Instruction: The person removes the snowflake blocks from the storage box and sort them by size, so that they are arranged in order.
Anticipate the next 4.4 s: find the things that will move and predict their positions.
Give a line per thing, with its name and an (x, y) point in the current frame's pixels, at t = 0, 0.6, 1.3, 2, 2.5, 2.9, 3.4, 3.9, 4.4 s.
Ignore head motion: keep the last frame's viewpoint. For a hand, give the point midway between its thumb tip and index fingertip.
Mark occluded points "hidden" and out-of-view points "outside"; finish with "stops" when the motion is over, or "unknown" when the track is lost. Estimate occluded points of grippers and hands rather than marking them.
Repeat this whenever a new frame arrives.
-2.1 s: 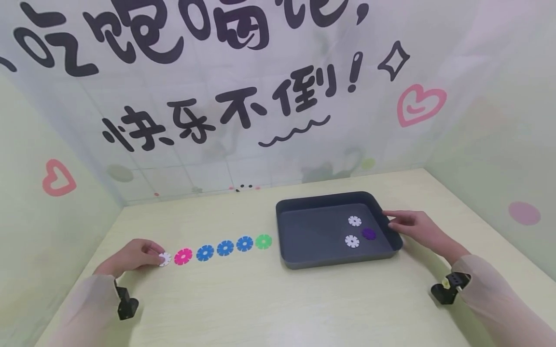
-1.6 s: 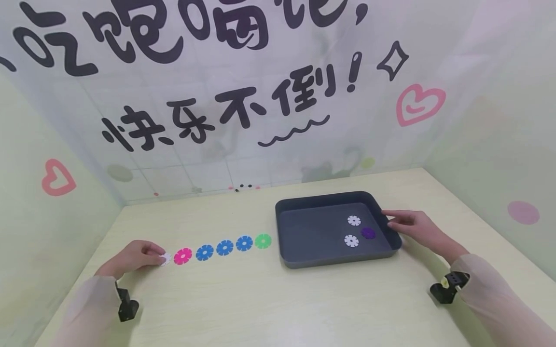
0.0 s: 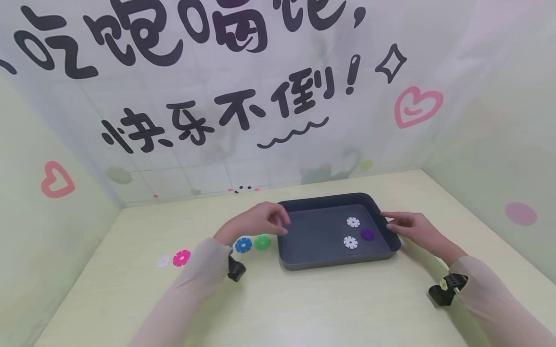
white snowflake block: (350, 243) (350, 243) (350, 243) (351, 242) (347, 238) (326, 233) (272, 225) (205, 233) (159, 252)
left hand: (287, 231) (333, 236) (354, 238) (351, 241) (347, 237) (327, 231) (271, 224) (204, 232) (156, 252)

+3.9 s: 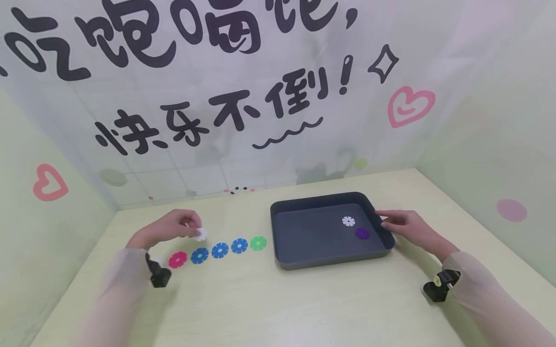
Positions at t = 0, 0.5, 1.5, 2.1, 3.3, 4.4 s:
white snowflake block: (201, 234) (154, 254) (144, 263) stops
left hand: (199, 233) (151, 253) (141, 264) (145, 253) (275, 216) (335, 220)

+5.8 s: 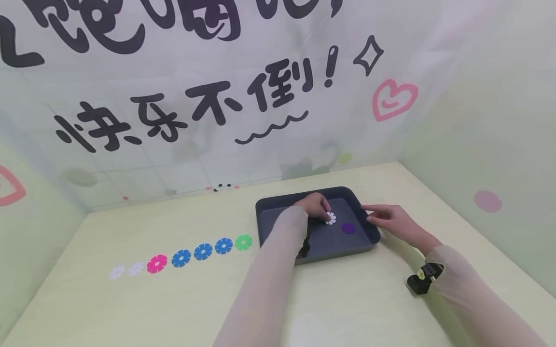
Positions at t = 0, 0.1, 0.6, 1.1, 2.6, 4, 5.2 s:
white snowflake block: (330, 218) (328, 218) (299, 213) (248, 217) (98, 273) stops
left hand: (331, 218) (329, 217) (300, 210) (248, 214) (91, 272) (109, 253) (260, 206)

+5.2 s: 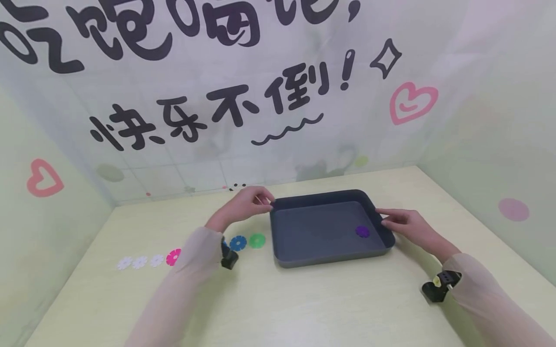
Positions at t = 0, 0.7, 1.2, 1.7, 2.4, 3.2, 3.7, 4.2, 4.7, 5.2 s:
purple snowflake block: (363, 231) (363, 231) (363, 231) (363, 231) (364, 229) (348, 220) (311, 210) (262, 206) (207, 215) (145, 235)
left hand: (274, 206) (315, 212) (343, 215) (360, 222) (368, 229) (350, 220) (314, 209) (264, 208) (208, 216) (145, 237)

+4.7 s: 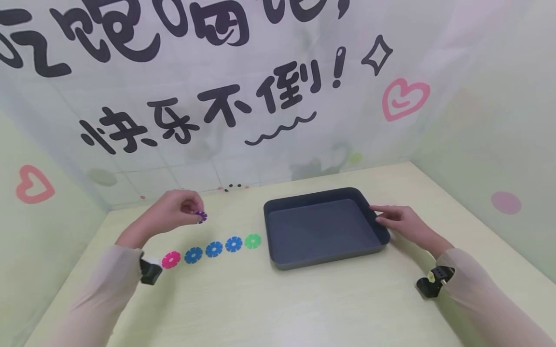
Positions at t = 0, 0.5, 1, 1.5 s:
purple snowflake block: (201, 217) (139, 239) (106, 256) (103, 267)
left hand: (202, 218) (138, 240) (102, 254) (99, 265)

